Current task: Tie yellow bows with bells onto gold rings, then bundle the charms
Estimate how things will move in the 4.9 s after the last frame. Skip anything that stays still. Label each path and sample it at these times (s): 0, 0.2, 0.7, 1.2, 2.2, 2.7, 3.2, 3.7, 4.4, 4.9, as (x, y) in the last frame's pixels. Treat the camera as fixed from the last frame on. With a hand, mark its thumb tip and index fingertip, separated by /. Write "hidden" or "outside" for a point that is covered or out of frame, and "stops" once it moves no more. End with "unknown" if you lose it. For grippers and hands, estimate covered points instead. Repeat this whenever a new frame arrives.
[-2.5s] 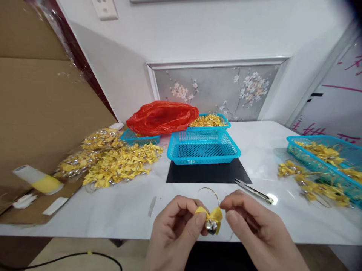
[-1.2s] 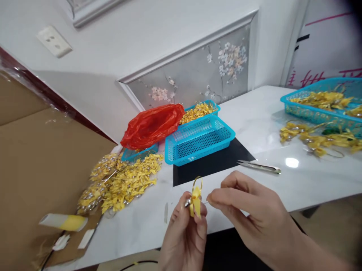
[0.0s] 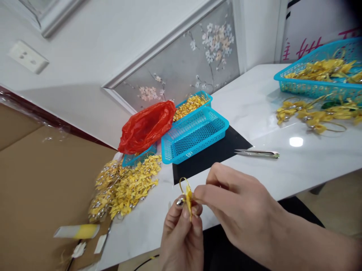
yellow bow with bell on gold ring: (188, 198) (194, 199) (197, 200) (200, 205) (201, 205) (207, 202) (197, 204) (193, 199) stops
left hand: (192, 208)/(183, 197) (195, 207)/(186, 200) (200, 210)/(190, 203) (200, 211)/(196, 205) (193, 204)/(196, 205) (210, 211)/(201, 205) (206, 208)/(204, 203) (196, 201)/(191, 200) (200, 203)/(190, 199) (200, 203)/(190, 201)
right hand: (206, 196)/(198, 207) (208, 191)/(201, 204) (212, 192)/(200, 204) (212, 193)/(203, 206) (214, 196)/(209, 211) (221, 193)/(212, 200) (202, 216)/(195, 220) (223, 232)/(217, 263) (212, 198)/(202, 204) (212, 198)/(204, 202)

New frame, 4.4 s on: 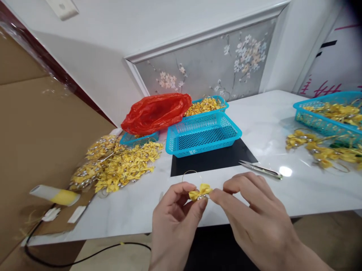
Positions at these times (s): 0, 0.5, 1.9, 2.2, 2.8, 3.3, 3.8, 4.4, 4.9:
yellow bow with bell on gold ring: (200, 193) (200, 193) (209, 206) (213, 209) (216, 219) (216, 217) (218, 218) (208, 216) (213, 202)
left hand: (206, 196)/(197, 190) (205, 196)/(196, 192) (207, 211)/(205, 210) (213, 212)/(210, 214) (210, 211)/(216, 221) (209, 209)/(214, 224) (210, 212)/(215, 223) (201, 201)/(207, 217) (189, 190)/(199, 182)
right hand: (224, 193)/(210, 196) (222, 194)/(211, 195) (221, 219)/(212, 194) (211, 221)/(214, 200) (211, 206)/(219, 212) (224, 175)/(230, 176) (225, 175)/(232, 173) (220, 184)/(213, 185) (213, 185)/(206, 200)

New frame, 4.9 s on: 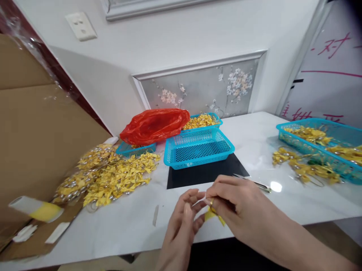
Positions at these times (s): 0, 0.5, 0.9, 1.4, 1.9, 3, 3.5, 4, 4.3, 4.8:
yellow bow with bell on gold ring: (213, 212) (213, 211) (209, 207) (207, 210) (204, 213) (206, 218) (203, 216) (205, 218) (207, 219) (204, 208)
left hand: (190, 201)/(200, 193) (211, 210)/(213, 206) (207, 208)/(209, 216) (208, 212)/(212, 223) (209, 218)/(210, 234) (202, 215)/(207, 226) (200, 217)/(203, 230) (200, 218)/(203, 231) (205, 220)/(208, 234) (208, 221)/(217, 227)
right hand: (212, 195)/(206, 211) (211, 182)/(205, 193) (223, 188)/(213, 185) (219, 198)/(214, 183) unknown

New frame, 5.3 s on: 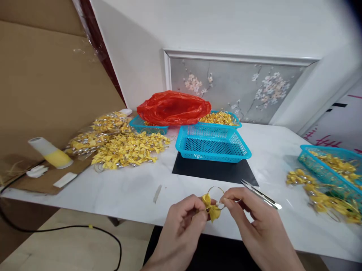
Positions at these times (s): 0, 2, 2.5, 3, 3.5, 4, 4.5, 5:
yellow bow with bell on gold ring: (212, 209) hidden hidden hidden (217, 200) (221, 204) (223, 207) (226, 210)
sewing needle with thread: hidden hidden hidden hidden (232, 186) (232, 193) (245, 196) (248, 201)

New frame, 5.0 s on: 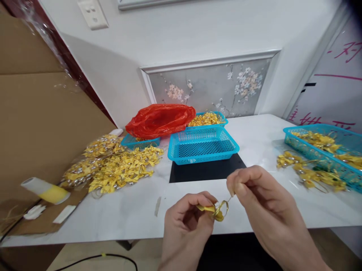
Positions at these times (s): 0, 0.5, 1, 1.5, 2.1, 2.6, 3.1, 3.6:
yellow bow with bell on gold ring: (215, 211) (217, 214) (208, 216) (205, 214) (209, 214) (216, 208) stops
metal thread snips: hidden hidden hidden hidden (252, 178) (249, 221) (240, 207) (256, 218)
sewing needle with thread: (230, 199) (231, 207) hidden hidden hidden hidden hidden hidden
left hand: (216, 210)/(214, 209) (217, 212)/(213, 209) (209, 219)/(210, 218) (207, 213)/(205, 212) (211, 213)/(204, 198) (219, 208)/(207, 187) (216, 211)/(216, 202) (209, 216)/(220, 205)
right hand: (238, 185)/(236, 192) (238, 190)/(237, 200) (229, 185)/(230, 199) (237, 176)/(241, 192) (254, 179)/(254, 180) (248, 234)/(235, 232) (244, 220)/(235, 220) (234, 210)/(225, 218)

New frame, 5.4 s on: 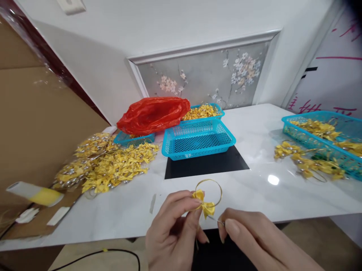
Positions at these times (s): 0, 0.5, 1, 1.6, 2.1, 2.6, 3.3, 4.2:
yellow bow with bell on gold ring: (204, 203) (206, 206) (205, 203) (203, 195) (203, 184) (203, 175) (118, 193) (135, 178)
metal thread snips: (221, 224) (217, 218) (215, 215) (212, 207) (251, 152) (260, 172) hidden hidden
left hand: (197, 209)/(201, 207) (197, 211)/(203, 208) (197, 210)/(202, 208) (196, 202)/(197, 199) unknown
right hand: (229, 223)/(224, 243) (221, 214)/(223, 242) (221, 213)/(226, 238) (217, 206)/(228, 229) (243, 160)/(239, 153) (206, 171)/(203, 176) (111, 189)/(126, 191) (149, 167)/(144, 167)

